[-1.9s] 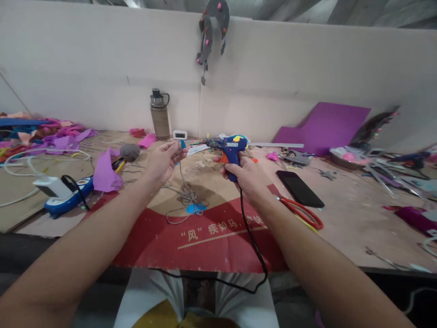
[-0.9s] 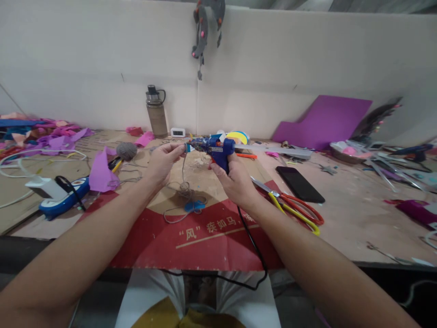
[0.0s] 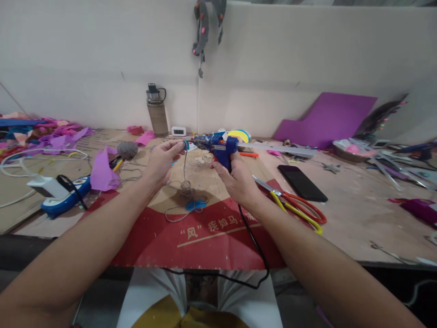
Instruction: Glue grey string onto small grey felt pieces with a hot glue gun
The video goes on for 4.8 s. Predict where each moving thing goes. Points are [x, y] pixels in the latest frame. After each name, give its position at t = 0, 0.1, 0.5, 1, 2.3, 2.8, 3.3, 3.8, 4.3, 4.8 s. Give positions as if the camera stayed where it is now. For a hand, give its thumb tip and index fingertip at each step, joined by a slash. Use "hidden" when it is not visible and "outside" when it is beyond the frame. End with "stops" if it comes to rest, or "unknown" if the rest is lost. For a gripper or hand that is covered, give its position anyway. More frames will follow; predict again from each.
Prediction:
blue hot glue gun: [221, 147] [220, 147] [220, 147] [220, 148] [224, 169] [234, 172] stops
small blue felt piece: [186, 145] [186, 145] [186, 144] [188, 146] [190, 146] [190, 148] [194, 151] [195, 152] [195, 154] [199, 155]
left hand: [185, 143]/[184, 145] [184, 143]/[184, 145] [184, 143]/[183, 144] [186, 144]/[186, 146] [186, 149]/[188, 148] [189, 149]/[191, 146] [193, 150]/[193, 150] [193, 149]/[191, 150] [195, 150]/[193, 153] [194, 147]/[196, 153]
right hand: [215, 162]/[213, 156] [215, 162]/[214, 157] [215, 163]/[214, 158] [215, 163]/[212, 157] [225, 159]/[228, 162] [194, 153]/[199, 152] [199, 154]/[200, 154] [199, 150]/[200, 156] [199, 150]/[200, 156] [204, 152]/[203, 157]

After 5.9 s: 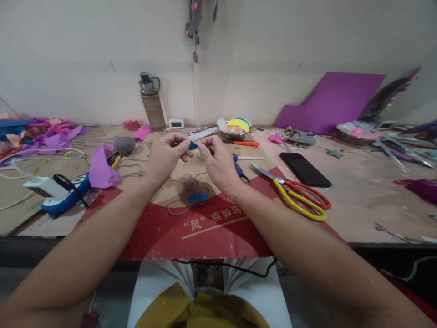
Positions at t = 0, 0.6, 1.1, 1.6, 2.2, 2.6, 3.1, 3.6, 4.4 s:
blue hot glue gun: [235, 161] [235, 161] [235, 161] [222, 158] [224, 131] [218, 135] [215, 136] stops
small blue felt piece: [193, 146] [194, 147] [174, 132] [174, 132] [183, 136] stops
left hand: [191, 141]/[190, 145] [193, 143]/[192, 146] [170, 128]/[169, 132] [171, 129]/[170, 132] [181, 133]/[179, 135] stops

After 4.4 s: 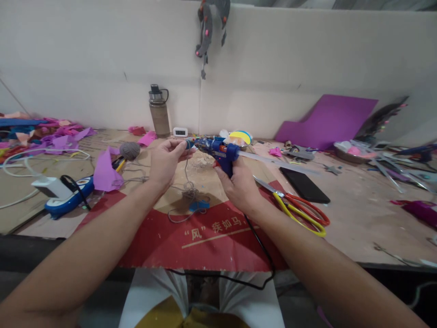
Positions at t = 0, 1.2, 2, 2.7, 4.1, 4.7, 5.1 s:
blue hot glue gun: [223, 151] [231, 147] [244, 171] stops
small blue felt piece: [190, 144] [187, 144] [192, 148] [197, 152] [202, 155] [202, 159] [203, 160]
left hand: [187, 141]/[186, 144] [183, 141]/[182, 143] [189, 149]/[189, 148] [196, 147]/[196, 148] [199, 149]/[200, 150] [202, 154]/[200, 157] [205, 155]/[202, 159]
right hand: [218, 167]/[216, 156] [223, 162]/[223, 155] [191, 156]/[202, 150] [202, 155]/[203, 158] [208, 153]/[208, 157] [208, 156]/[208, 159] [208, 156]/[210, 160]

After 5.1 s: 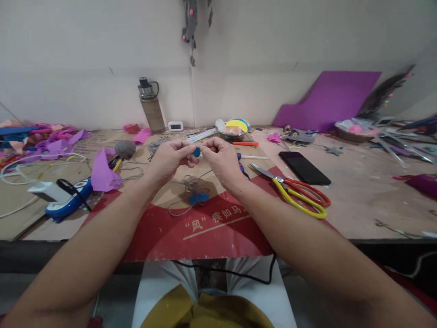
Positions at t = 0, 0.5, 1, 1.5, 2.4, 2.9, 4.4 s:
blue hot glue gun: [239, 160] [239, 160] [239, 160] [239, 160] [239, 160] [228, 156] [203, 136]
small blue felt piece: [197, 152] [197, 152] [196, 154] [196, 154] [182, 139] [176, 136] [177, 137]
left hand: [198, 146]/[196, 151] [198, 148]/[196, 151] [198, 151]/[198, 152] [198, 151]/[197, 152] [183, 136]/[180, 137] [173, 132]/[172, 134] [177, 136]/[176, 136]
right hand: [202, 148]/[204, 152] [203, 148]/[205, 152] [202, 150]/[204, 154] [201, 151]/[203, 155] [190, 164]/[187, 171] [230, 157]/[233, 159] [209, 156]/[204, 147]

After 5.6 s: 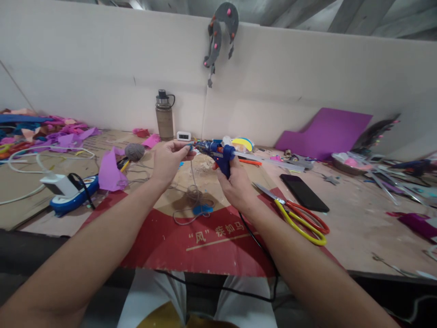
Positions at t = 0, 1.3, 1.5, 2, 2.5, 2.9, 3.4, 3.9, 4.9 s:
blue hot glue gun: [221, 152] [243, 173] stops
small blue felt piece: [191, 147] [198, 152] [200, 153] [204, 155] [205, 156] [207, 158] [208, 161] [205, 166] [201, 162]
left hand: [191, 146]/[191, 146] [196, 150]/[195, 150] [201, 151]/[199, 152] [205, 153]/[201, 153] [206, 153]/[204, 154] [204, 147]/[205, 156] [207, 159]/[204, 163] [205, 165]/[205, 165] [203, 160]/[200, 160]
right hand: [219, 169]/[216, 161] [197, 157]/[206, 150] [206, 154]/[207, 157] [208, 152]/[207, 155] [210, 152]/[209, 157] [213, 153]/[214, 157] [211, 156]/[212, 160] [208, 163]/[209, 165] [208, 161]/[208, 164]

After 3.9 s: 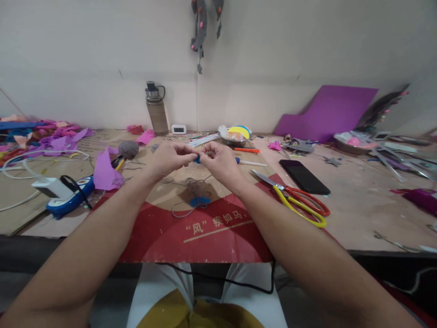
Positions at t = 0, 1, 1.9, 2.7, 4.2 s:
blue hot glue gun: [238, 161] [238, 161] [238, 161] [238, 161] [219, 140]
small blue felt piece: [197, 158] [193, 154] [143, 124] [185, 141] [184, 142]
left hand: [197, 157]/[198, 157] [195, 152]/[193, 152] [142, 123]/[140, 124] [182, 136]/[179, 138] [181, 139]/[180, 143]
right hand: [200, 155]/[202, 157] [200, 153]/[201, 155] [198, 165]/[199, 172] [198, 156]/[193, 164] [214, 158]/[212, 146]

